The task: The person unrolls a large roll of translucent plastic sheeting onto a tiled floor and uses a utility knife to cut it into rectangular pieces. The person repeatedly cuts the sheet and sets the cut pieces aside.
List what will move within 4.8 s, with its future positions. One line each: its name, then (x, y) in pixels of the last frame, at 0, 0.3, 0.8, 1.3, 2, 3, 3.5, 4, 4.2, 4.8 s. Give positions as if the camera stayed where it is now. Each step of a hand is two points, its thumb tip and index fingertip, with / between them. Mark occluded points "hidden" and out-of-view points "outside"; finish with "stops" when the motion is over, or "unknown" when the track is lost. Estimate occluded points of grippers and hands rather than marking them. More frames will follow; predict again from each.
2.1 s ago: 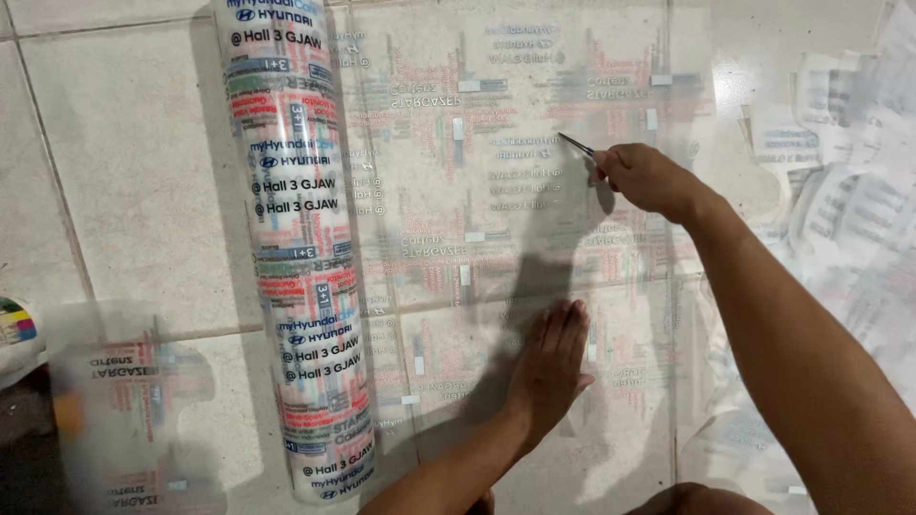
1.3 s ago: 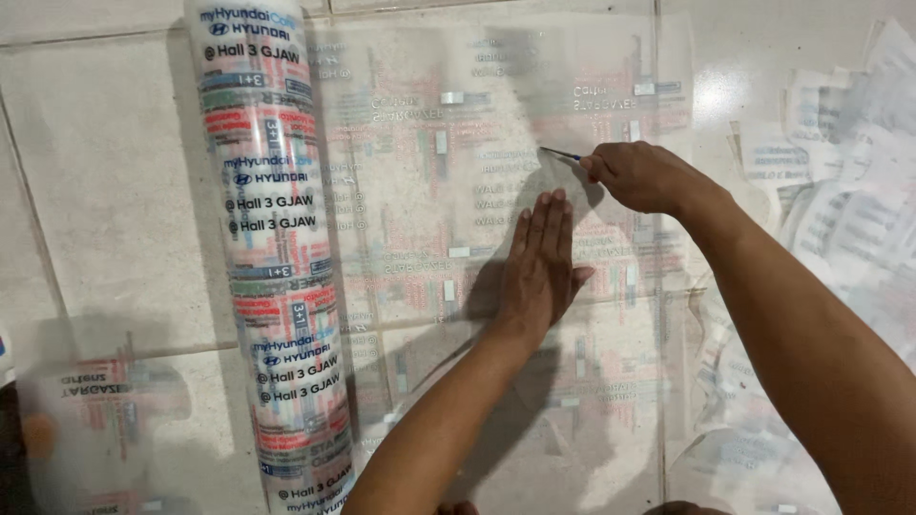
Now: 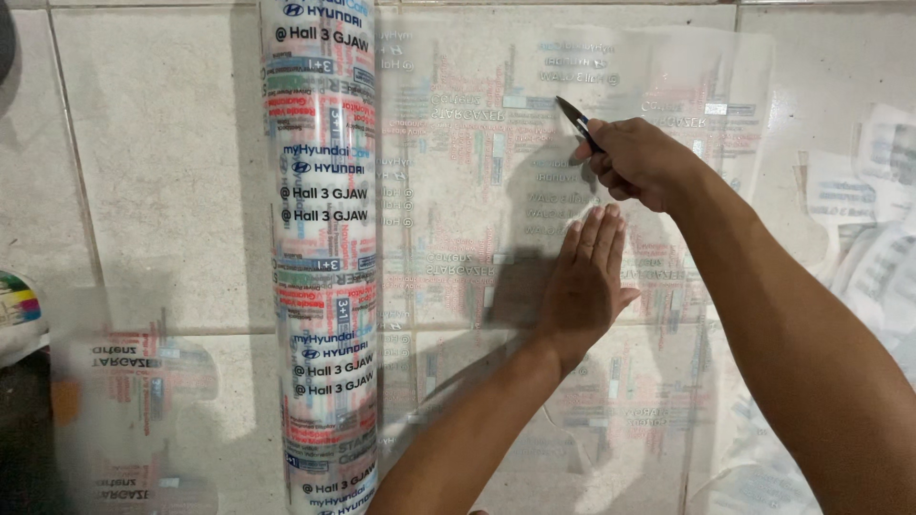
small dark cutting snips: (578, 122) (575, 107) (539, 86) (633, 218) (734, 359) (643, 441) (603, 482) (731, 506) (751, 486) (773, 454)
roll of printed plastic sheeting: (326, 250) (326, 250) (326, 250) (326, 250) (326, 250) (319, 247) (336, 255) (284, 253) (272, 245) (268, 263)
cut piece of printed plastic: (666, 260) (666, 260) (666, 260) (666, 260) (643, 272) outside hidden hidden hidden hidden
cut piece of printed plastic: hidden hidden hidden hidden hidden (493, 264) (497, 282) (550, 302) (577, 285) (601, 267)
left hand: (641, 296)/(624, 229) (641, 299)/(624, 230) (638, 298)/(623, 227) (637, 301)/(624, 230) (583, 419)/(581, 363) outside/(276, 505) (312, 508)/(292, 499) (319, 490)/(320, 455) (336, 474)/(376, 468) outside/(245, 495)
right hand: (598, 131)/(580, 168) (598, 121)/(595, 159) (558, 103)/(545, 146) (661, 27)/(644, 38) (722, 376)/(718, 376) (635, 458)/(624, 449) (586, 497)/outside outside (723, 501)/outside (742, 469)/(767, 494)

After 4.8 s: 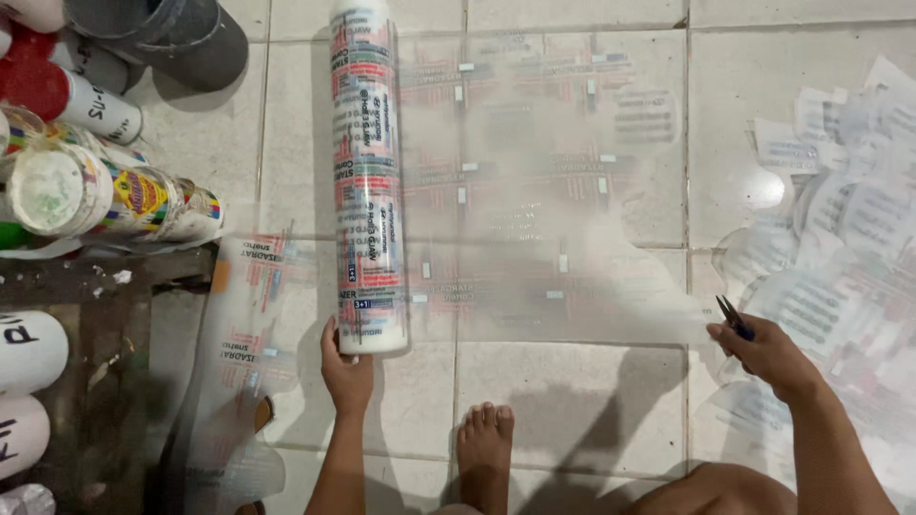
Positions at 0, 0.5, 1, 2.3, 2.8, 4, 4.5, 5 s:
small dark cutting snips: (734, 319) (744, 318) (788, 366) (617, 381) (607, 383) (599, 338) (578, 341) (566, 315)
roll of printed plastic sheeting: (368, 175) (358, 177) (365, 193) (358, 208) stops
cut piece of printed plastic: (594, 189) (596, 188) (649, 216) (643, 208) stops
left hand: (370, 348)/(332, 326) (339, 343)/(324, 329) (363, 350)/(376, 348) (577, 430)/(591, 383) (572, 427)/(594, 384) (584, 423)/(573, 397) (580, 419)/(590, 382) (579, 429)/(590, 386)
right hand: (712, 335)/(735, 355) (719, 335)/(744, 357) (762, 379)/(787, 403) (631, 396)/(621, 425) (619, 398)/(607, 426) (613, 350)/(627, 367) (593, 349)/(590, 374) (578, 320)/(567, 347)

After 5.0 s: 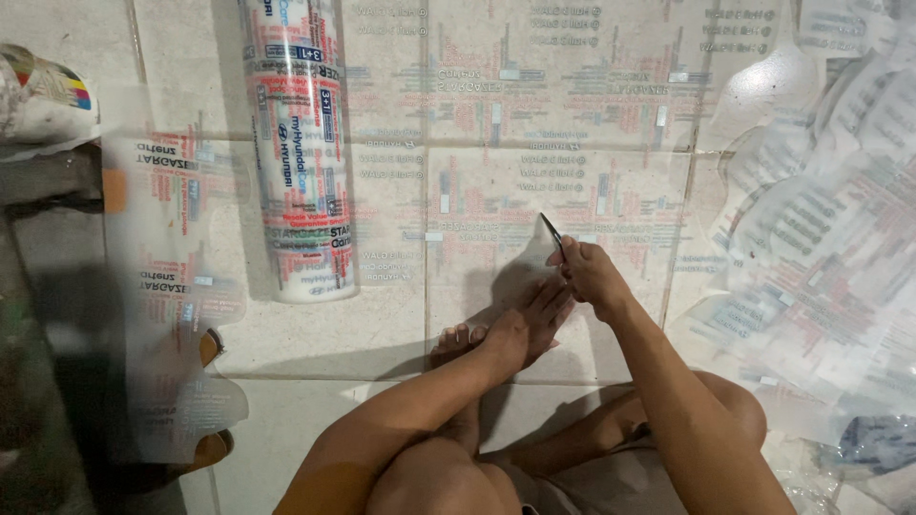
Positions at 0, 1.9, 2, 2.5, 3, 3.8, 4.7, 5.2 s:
small dark cutting snips: (554, 236) (529, 138) (531, 138) (557, 106) (561, 76) (601, 57) outside outside
left hand: (560, 354)/(574, 311) (549, 331)/(577, 296) (547, 330)/(577, 298) (559, 346)/(577, 300) (542, 341)/(561, 313) (573, 323)/(595, 278) (596, 279)/(611, 210) (595, 275)/(611, 210)
right hand: (568, 242)/(553, 273) (536, 153)/(511, 147) (540, 153)/(515, 148) (567, 124)/(541, 150) (570, 91)/(547, 92) (612, 71)/(586, 84) (636, 7)/(609, 40) outside/(646, 22)

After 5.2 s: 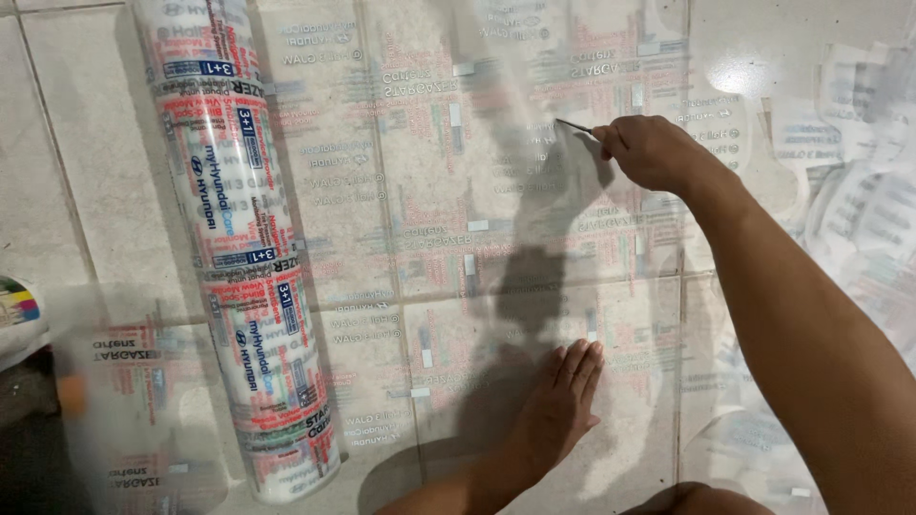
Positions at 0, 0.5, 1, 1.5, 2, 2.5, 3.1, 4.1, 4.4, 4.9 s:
small dark cutting snips: (580, 129) (584, 126) (568, 120) (533, 111) (521, 82) (503, 57) (462, 26) (717, 231) (901, 306) outside
cut piece of printed plastic: (630, 229) (630, 229) (630, 229) (630, 229) (630, 229) (630, 229) (630, 229) (624, 221) (776, 261) outside
left hand: (598, 428)/(605, 365) (625, 252)/(595, 186) (613, 239)/(582, 170) (611, 238)/(580, 174) (606, 239)/(579, 175) (609, 238)/(580, 166) (600, 232)/(572, 180) (551, 369)/(530, 312) (579, 406)/(561, 347) (544, 434)/(536, 381)
right hand: (608, 134)/(614, 176) (608, 133)/(608, 172) (596, 126)/(607, 152) (553, 118)/(549, 161) (537, 83)/(525, 127) (530, 64)/(551, 104) (481, 31)/(464, 65) (695, 242)/(698, 248) (863, 309)/(866, 313) outside

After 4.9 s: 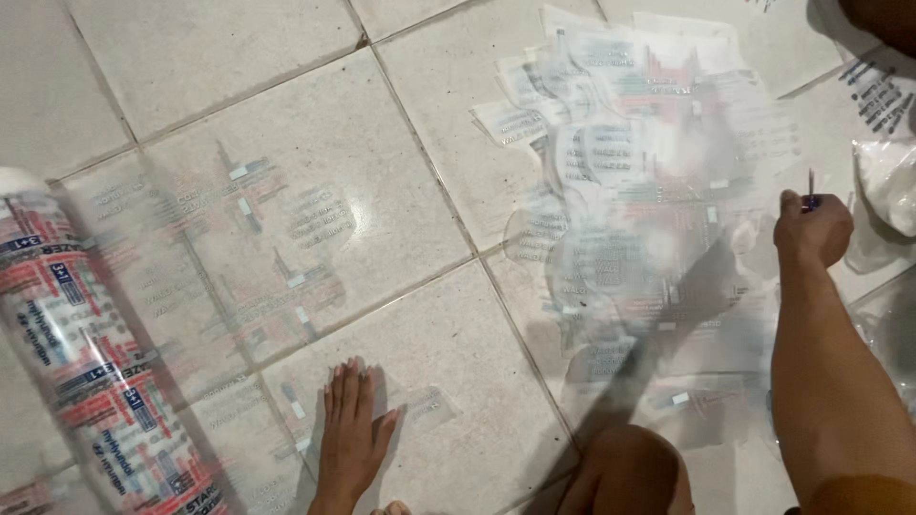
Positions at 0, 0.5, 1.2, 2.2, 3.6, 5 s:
small dark cutting snips: (810, 196) (466, 378) (490, 362) (589, 318) (474, 432) (446, 385)
roll of printed plastic sheeting: (93, 369) (93, 369) (116, 370) (150, 346) (170, 365) (170, 365)
cut piece of printed plastic: (673, 236) (627, 244) hidden hidden hidden hidden
left hand: (394, 421)/(369, 378) outside outside outside (460, 494)/(452, 442) (462, 495)/(444, 459)
right hand: (784, 195)/(793, 211) (463, 398)/(466, 395) (480, 382)/(498, 392) (578, 339)/(590, 341) (484, 440)/(477, 460) (460, 395)/(485, 406)

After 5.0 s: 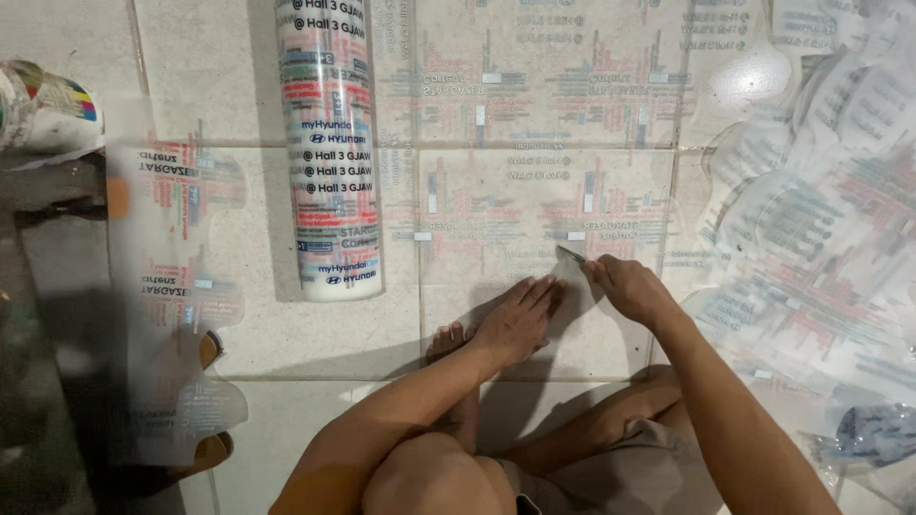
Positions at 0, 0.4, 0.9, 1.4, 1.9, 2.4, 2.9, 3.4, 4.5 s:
small dark cutting snips: (575, 256) (551, 254) (537, 227) (515, 201) (491, 164) (501, 140) (527, 126) (538, 85) (583, 38)
left hand: (552, 351)/(545, 316) (553, 348)/(562, 303) (545, 351)/(557, 305) (544, 346)/(557, 306) (541, 345)/(550, 311) (525, 328)/(557, 299) (546, 344)/(558, 296) (548, 342)/(559, 295) (567, 305)/(582, 246)
right hand: (591, 270)/(599, 292) (569, 265)/(573, 288) (547, 234)/(539, 265) (526, 214)/(531, 244) (502, 182)/(478, 205) (510, 153)/(487, 155) (537, 137)/(512, 155) (549, 98)/(524, 106) (598, 51)/(570, 77)

